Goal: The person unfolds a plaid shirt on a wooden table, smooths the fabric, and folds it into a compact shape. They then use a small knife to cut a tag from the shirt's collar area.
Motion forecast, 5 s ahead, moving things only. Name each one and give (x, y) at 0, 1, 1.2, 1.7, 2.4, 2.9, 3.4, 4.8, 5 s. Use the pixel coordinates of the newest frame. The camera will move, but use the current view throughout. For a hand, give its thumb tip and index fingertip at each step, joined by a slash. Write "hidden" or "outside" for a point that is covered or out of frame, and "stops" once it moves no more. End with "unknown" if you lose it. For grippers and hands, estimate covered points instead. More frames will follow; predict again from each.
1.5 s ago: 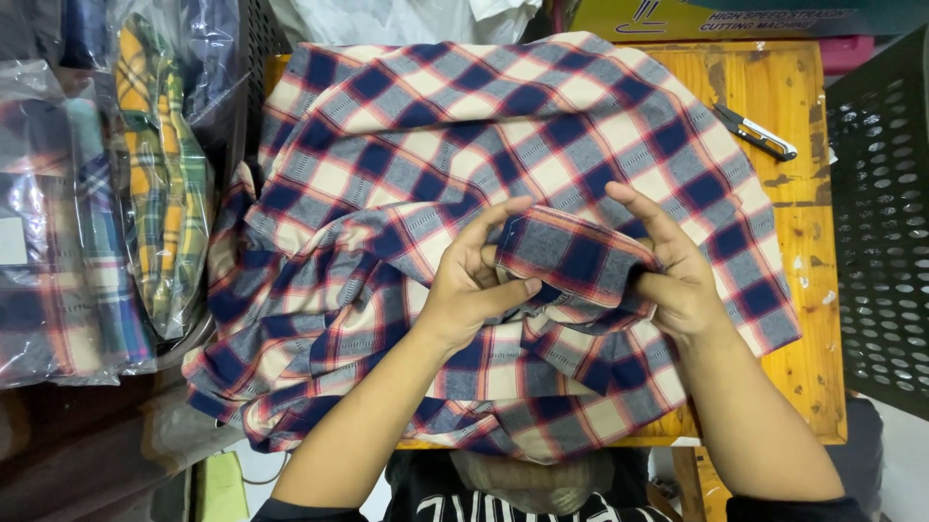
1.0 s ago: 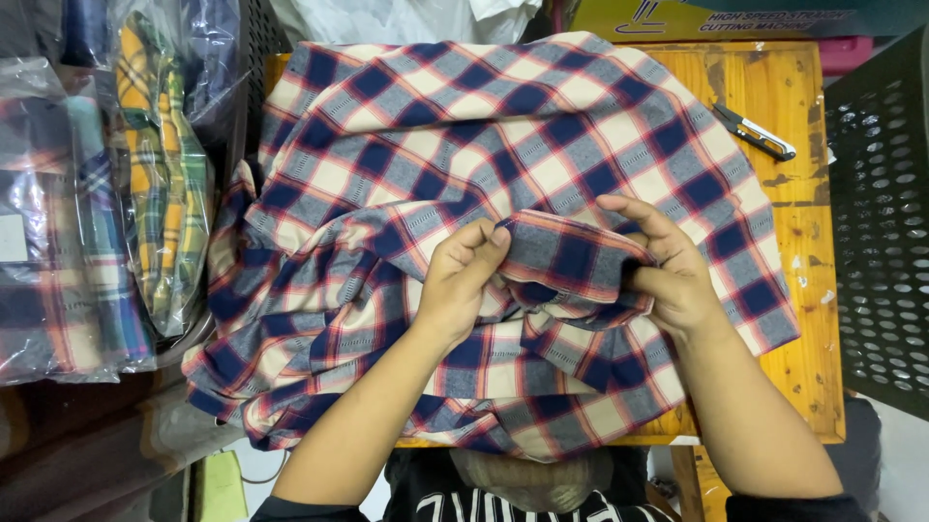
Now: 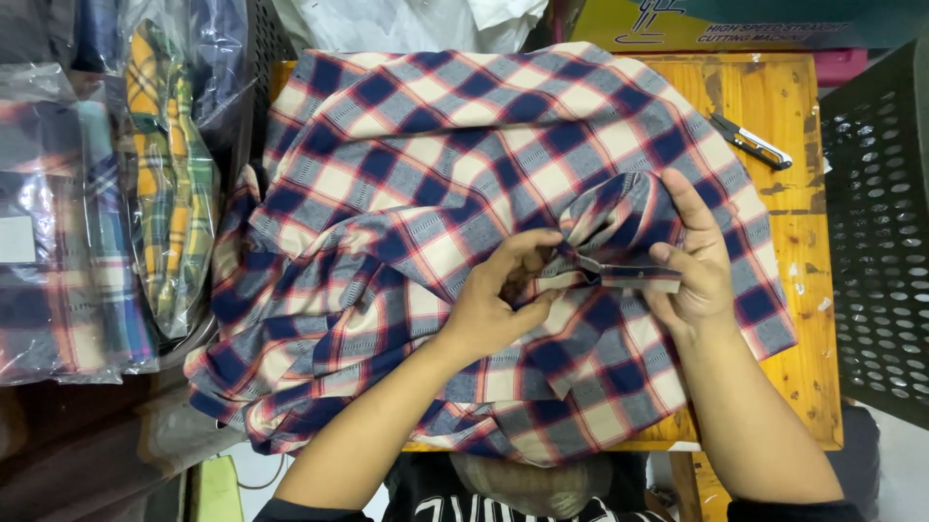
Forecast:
left hand: (552, 296)/(555, 242) (525, 297)/(544, 285) (526, 301)/(545, 273) (512, 267)/(519, 242) (520, 261)/(549, 238) (575, 300)/(558, 230) (557, 268)/(532, 258) (544, 282)/(519, 234) (538, 286)/(510, 239)
right hand: (652, 253)/(675, 177) (642, 246)/(661, 229) (640, 238)/(659, 250) (623, 252)/(664, 179) (641, 229)/(665, 177) (606, 290)/(613, 210) (574, 285)/(580, 285) (560, 267)/(558, 262) (558, 266)/(555, 267)

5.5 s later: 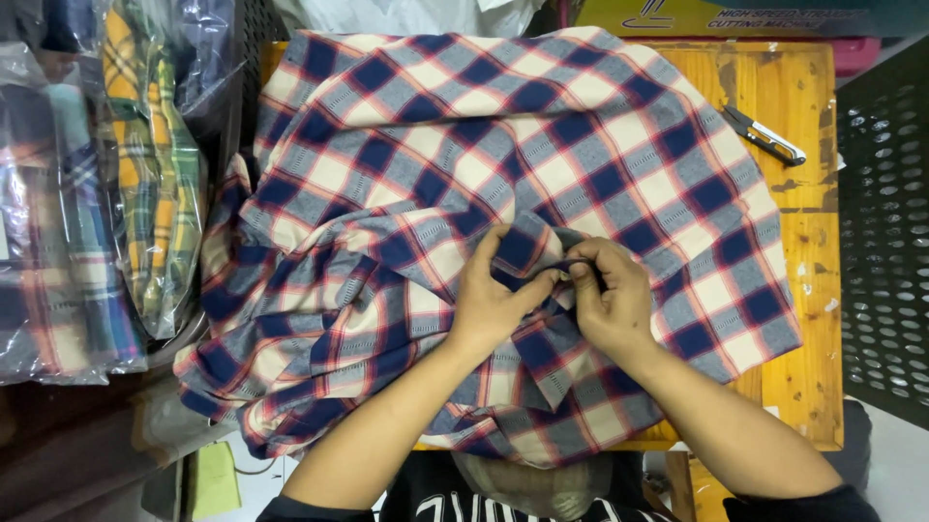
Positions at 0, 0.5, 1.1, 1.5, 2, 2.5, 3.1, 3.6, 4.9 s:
navy, cream and red plaid shirt: (486, 236) (490, 241) (492, 244) (489, 242) (481, 253) (433, 298) (437, 279) (444, 255) (467, 222)
left hand: (551, 275)/(520, 226) (571, 291)/(528, 232) (550, 254)/(533, 276) (546, 255)/(534, 269) (536, 345)/(522, 277) (195, 412)/(208, 389) (120, 382)/(141, 419) (138, 338)/(136, 364) (203, 303)/(172, 275)
right hand: (573, 255)/(567, 264) (582, 259)/(572, 273) (593, 263)/(593, 225) (590, 270)/(599, 240) (889, 190)/(874, 170) unknown

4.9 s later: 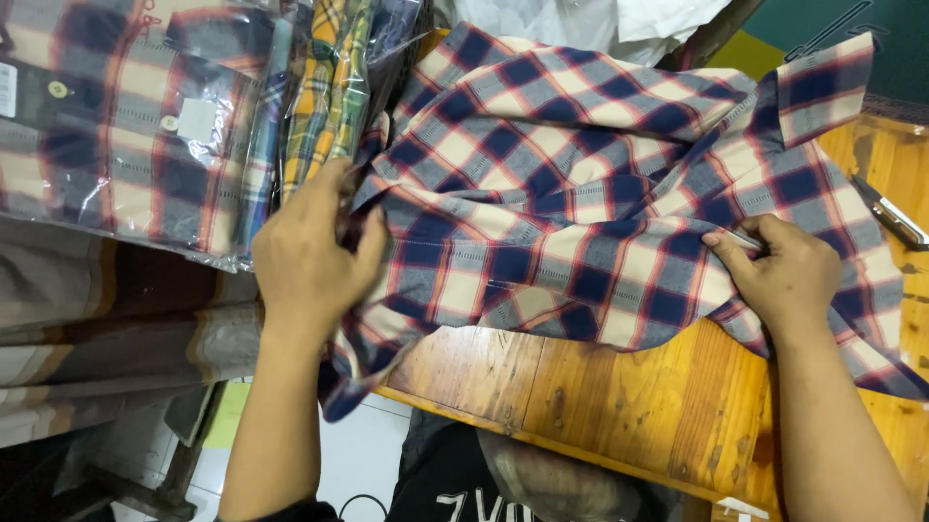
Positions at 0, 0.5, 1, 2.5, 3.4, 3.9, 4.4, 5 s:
navy, cream and red plaid shirt: (595, 210) (593, 208) (591, 206) (572, 292) (577, 298) (564, 292) (626, 335) (698, 217)
small black and silver thread snips: (890, 213) (890, 213) (890, 213) (890, 213) (892, 211) (802, 101) outside outside
left hand: (373, 210)/(360, 179) (479, 286)/(472, 290) (467, 285)/(465, 304) (333, 418)/(342, 401) (453, 351)/(450, 299) (464, 368)/(457, 361) (543, 376)/(572, 361) (543, 130)/(574, 29)
right hand: (708, 236)/(741, 231) (709, 237)/(741, 234) (708, 237)/(739, 231) outside (905, 234)/(926, 213) (756, 115)/(819, 107) outside outside

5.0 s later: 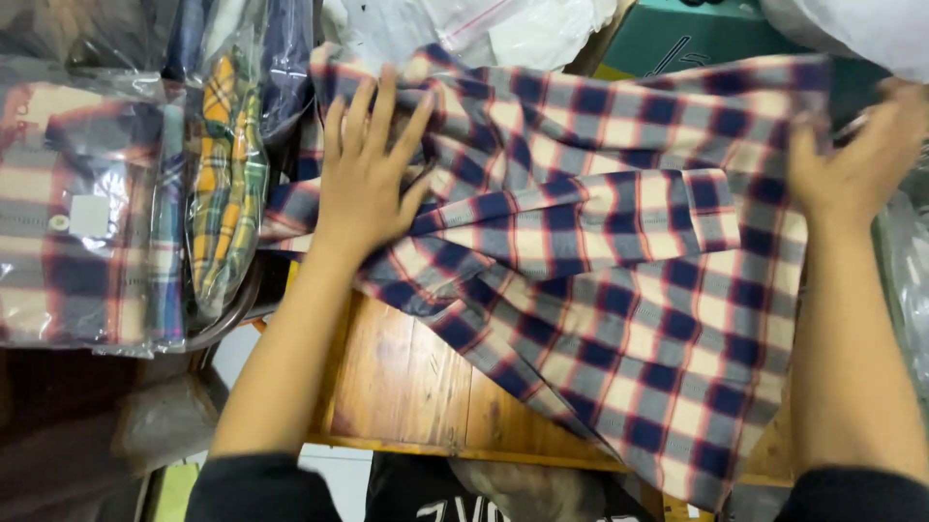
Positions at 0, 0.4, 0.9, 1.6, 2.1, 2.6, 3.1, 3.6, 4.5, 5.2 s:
navy, cream and red plaid shirt: (566, 239) (549, 259) (535, 260) (532, 264) (535, 255) (502, 271) (514, 292) (511, 292) (527, 281) (536, 276)
small black and silver thread snips: (849, 128) (711, 341) (760, 256) (732, 347) (659, 321) (638, 384) outside (629, 398) (760, 371) (779, 401)
left hand: (426, 185)/(429, 107) (380, 300)/(395, 278) (406, 452)/(424, 419) (379, 332)/(344, 274) (435, 400)/(425, 341) (351, 457)/(386, 457) (340, 457)/(373, 415) (332, 481)/(398, 442) (366, 352)/(345, 302) (375, 359)/(349, 308)
right hand: (799, 130)/(871, 105) (697, 335)/(728, 336) (740, 256)/(779, 245) (732, 330)/(740, 339) (638, 293)/(656, 309) (612, 362)/(634, 387) outside (602, 422)/(646, 413) (746, 350)/(768, 366) (767, 375)/(789, 404)

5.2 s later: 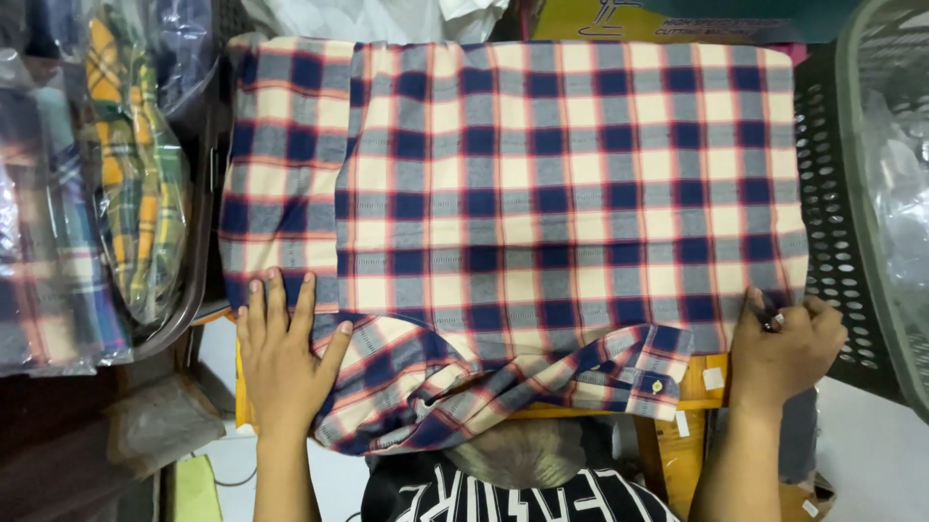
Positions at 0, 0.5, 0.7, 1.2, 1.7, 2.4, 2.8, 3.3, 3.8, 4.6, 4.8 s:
navy, cream and red plaid shirt: (508, 218) (502, 217) (499, 216) (505, 214) (486, 217) (430, 241) (382, 273) (366, 269) (391, 283) (428, 279) (420, 265)
small black and silver thread snips: (768, 315) (762, 317) (765, 315) (767, 331) (641, 381) (544, 323) (727, 315) (469, 363) (550, 337) (499, 309) (488, 302)
left hand: (346, 327)/(309, 277) (346, 325)/(310, 275) (347, 323)/(310, 273) (351, 322)/(315, 270) (371, 309)/(350, 272) (369, 297)/(375, 274) (207, 352)/(205, 330) (362, 294)/(364, 265) (216, 259)/(222, 236) (335, 234)/(300, 180) (260, 78)/(244, 26)
right hand: (755, 290)/(778, 315) (771, 291)/(777, 312) (771, 287)/(776, 313) (797, 291)/(785, 317) (635, 324)/(643, 341) (535, 328)/(547, 325) (708, 325)/(710, 317) (447, 336)/(455, 336) (552, 326)/(550, 318) (526, 321)/(527, 317) (476, 278)/(487, 275)

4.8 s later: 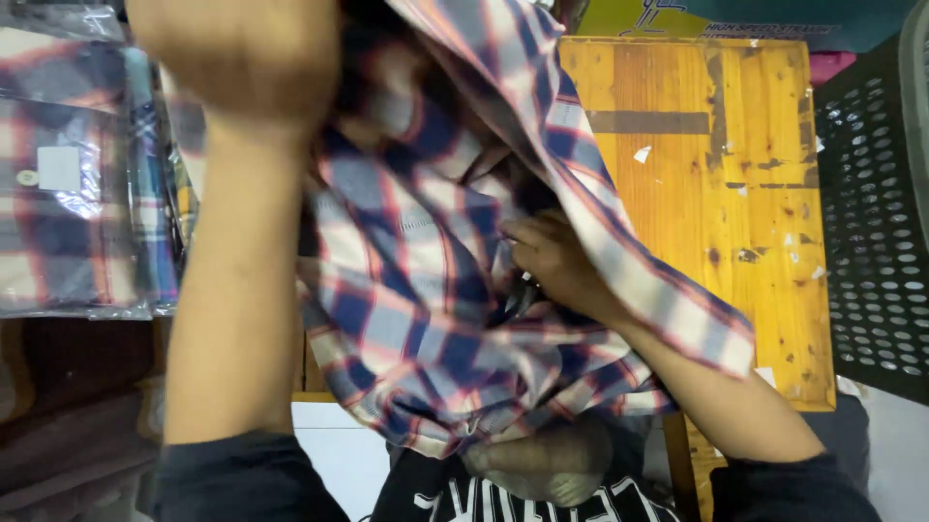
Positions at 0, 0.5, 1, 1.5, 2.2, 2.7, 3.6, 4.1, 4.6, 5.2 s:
navy, cream and red plaid shirt: (464, 232) (486, 234) (489, 231) (519, 231) (542, 235) (526, 226) (515, 233) (514, 229) (535, 226) (557, 217)
small black and silver thread snips: (523, 287) (627, 135) (540, 260) (645, 381) (636, 180) (618, 242) (581, 227) (544, 237) (590, 224) (615, 212)
left hand: (348, 4)/outside (484, 232)/(480, 190) (465, 171)/(453, 112) (368, 137)/(345, 110) (387, 206)/(413, 165) (425, 230)/(466, 211) (483, 224)/(494, 204) (481, 232)/(470, 200) (502, 199)/(498, 199) (536, 224)/(533, 215)
right hand: (512, 262)/(523, 261) (602, 120)/(612, 136) (513, 239)/(536, 235) (589, 364)/(630, 359) (633, 192)/(657, 160) (597, 191)/(612, 205) (540, 213)/(562, 228) (509, 253)/(541, 246) (535, 201)/(577, 227) (553, 188)/(596, 217)

